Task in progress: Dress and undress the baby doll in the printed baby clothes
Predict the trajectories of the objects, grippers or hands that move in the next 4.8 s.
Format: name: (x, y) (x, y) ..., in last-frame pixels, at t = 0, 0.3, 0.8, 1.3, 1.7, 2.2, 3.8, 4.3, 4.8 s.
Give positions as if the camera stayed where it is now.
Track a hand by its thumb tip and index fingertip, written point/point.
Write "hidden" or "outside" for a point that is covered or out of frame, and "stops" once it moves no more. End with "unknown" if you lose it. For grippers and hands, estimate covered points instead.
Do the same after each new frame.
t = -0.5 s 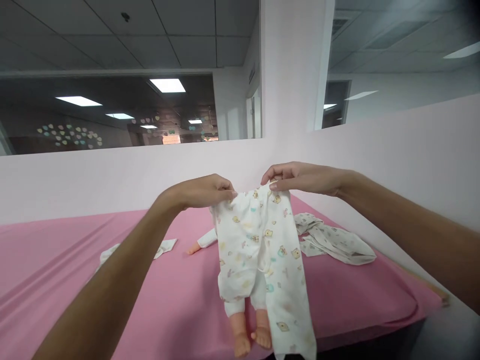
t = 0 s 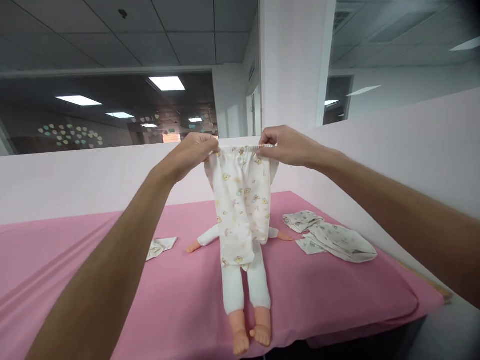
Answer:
white baby pants with yellow print: (241, 200) (242, 206) (242, 204) (253, 207) (251, 206) (259, 195) (95, 308) stops
white baby shirt with green print: (337, 242) (337, 242) (337, 242) (337, 242) (337, 242) (337, 242) (338, 239) (320, 224) (291, 200)
left hand: (219, 148)/(212, 155) (219, 178)/(208, 180) (217, 173)/(216, 170) (233, 152)/(232, 147) (247, 168)/(221, 142) (277, 262)/(273, 253) unknown
right hand: (258, 152)/(266, 154) (260, 166)/(274, 165) (256, 166)/(268, 165) (248, 157)/(258, 159) (247, 151)/(248, 145) (251, 116)/(258, 118) (325, 245)/(325, 236) unknown

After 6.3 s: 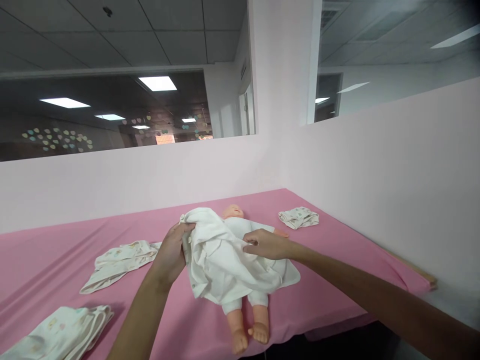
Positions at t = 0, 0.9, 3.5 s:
white baby shirt with green print: (229, 260) (247, 260) (178, 294)
left hand: (197, 224)/(199, 226) (217, 235)/(214, 241) unknown
right hand: (245, 248)/(243, 250) (248, 215)/(240, 218) unknown

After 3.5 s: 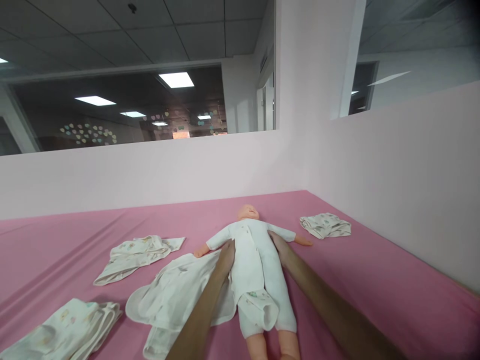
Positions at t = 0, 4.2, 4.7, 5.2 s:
white baby shirt with green print: (187, 295) (214, 286) (206, 284) (201, 267)

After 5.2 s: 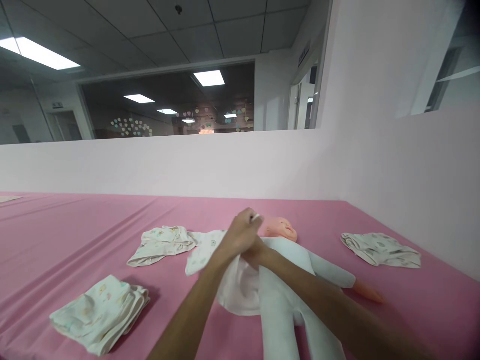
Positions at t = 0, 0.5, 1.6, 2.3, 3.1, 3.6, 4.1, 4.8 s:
white baby shirt with green print: (234, 272) (235, 267) (240, 274) (248, 284) (320, 287) (318, 291) (317, 296) (319, 280)
left hand: (261, 219)/(255, 228) (242, 277)/(242, 279) (193, 261)/(201, 257) (257, 239)/(261, 238) (314, 267)/(317, 257) (309, 263)/(311, 254) (358, 268)/(354, 259) (346, 257)/(328, 256)

